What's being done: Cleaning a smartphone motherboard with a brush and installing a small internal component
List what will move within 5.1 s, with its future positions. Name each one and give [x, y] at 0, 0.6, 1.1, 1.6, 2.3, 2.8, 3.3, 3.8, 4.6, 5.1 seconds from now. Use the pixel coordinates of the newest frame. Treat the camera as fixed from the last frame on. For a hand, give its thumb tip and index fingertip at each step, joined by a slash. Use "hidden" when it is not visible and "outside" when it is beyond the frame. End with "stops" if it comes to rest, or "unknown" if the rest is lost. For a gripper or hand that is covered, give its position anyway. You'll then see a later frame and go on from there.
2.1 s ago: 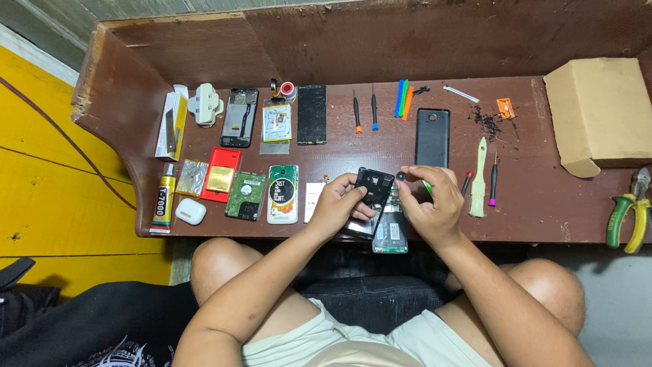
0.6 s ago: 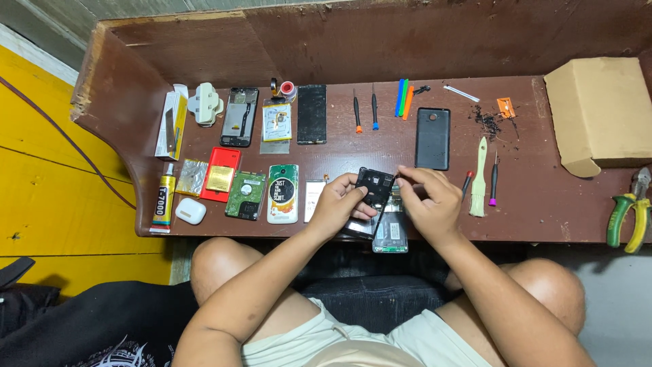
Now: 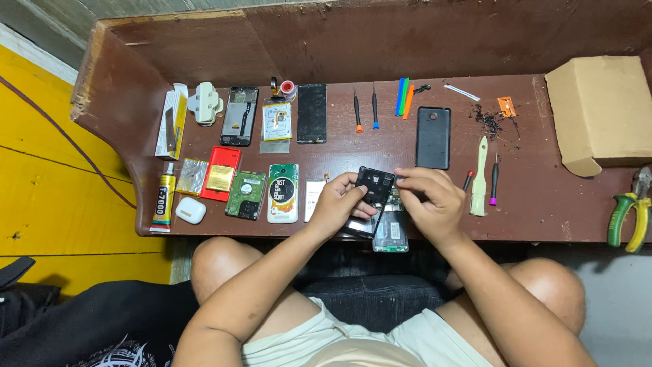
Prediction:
small black phone component: [397, 179] [383, 183] [380, 185] hidden hidden hidden hidden hidden hidden hidden
right hand: [399, 182]/[397, 185] [389, 187]/[386, 184] [387, 187]/[384, 187] [380, 192]/[376, 194] [377, 192]/[378, 189] [376, 191]/[380, 188] [372, 191]/[376, 187] [375, 189]/[379, 184] [377, 187]/[378, 180] [380, 184]/[380, 180]

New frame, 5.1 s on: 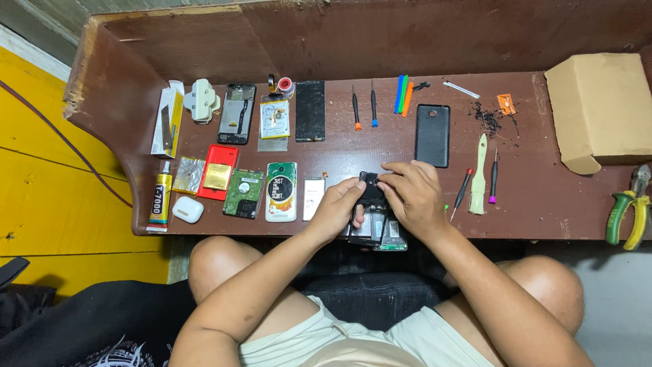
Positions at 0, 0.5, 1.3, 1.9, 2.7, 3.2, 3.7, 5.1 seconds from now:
left hand: [362, 186]/[372, 184] [364, 187]/[373, 183] [374, 200]/[381, 194] [371, 205]/[378, 202] [368, 199]/[369, 197] [365, 200]/[363, 193] [381, 207]/[380, 178] [366, 193]/[374, 184]
right hand: [379, 182]/[379, 178] [377, 186]/[378, 181] [385, 200]/[387, 182] [383, 207]/[384, 192] [380, 202]/[379, 188] [378, 203]/[377, 182] [386, 191]/[388, 173] [388, 186]/[390, 175]

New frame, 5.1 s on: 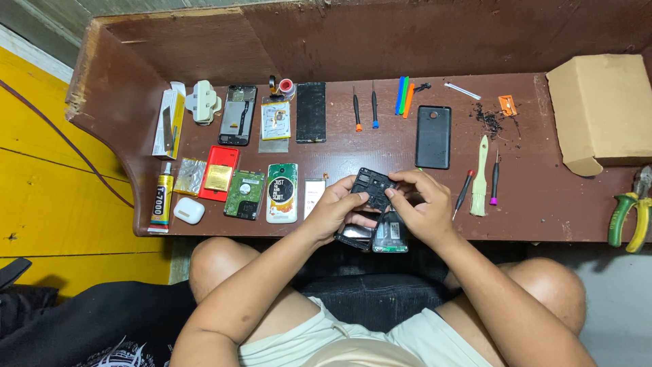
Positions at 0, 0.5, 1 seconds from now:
right hand: [389, 188]/[392, 177] [388, 192]/[389, 183] [376, 200]/[376, 188]

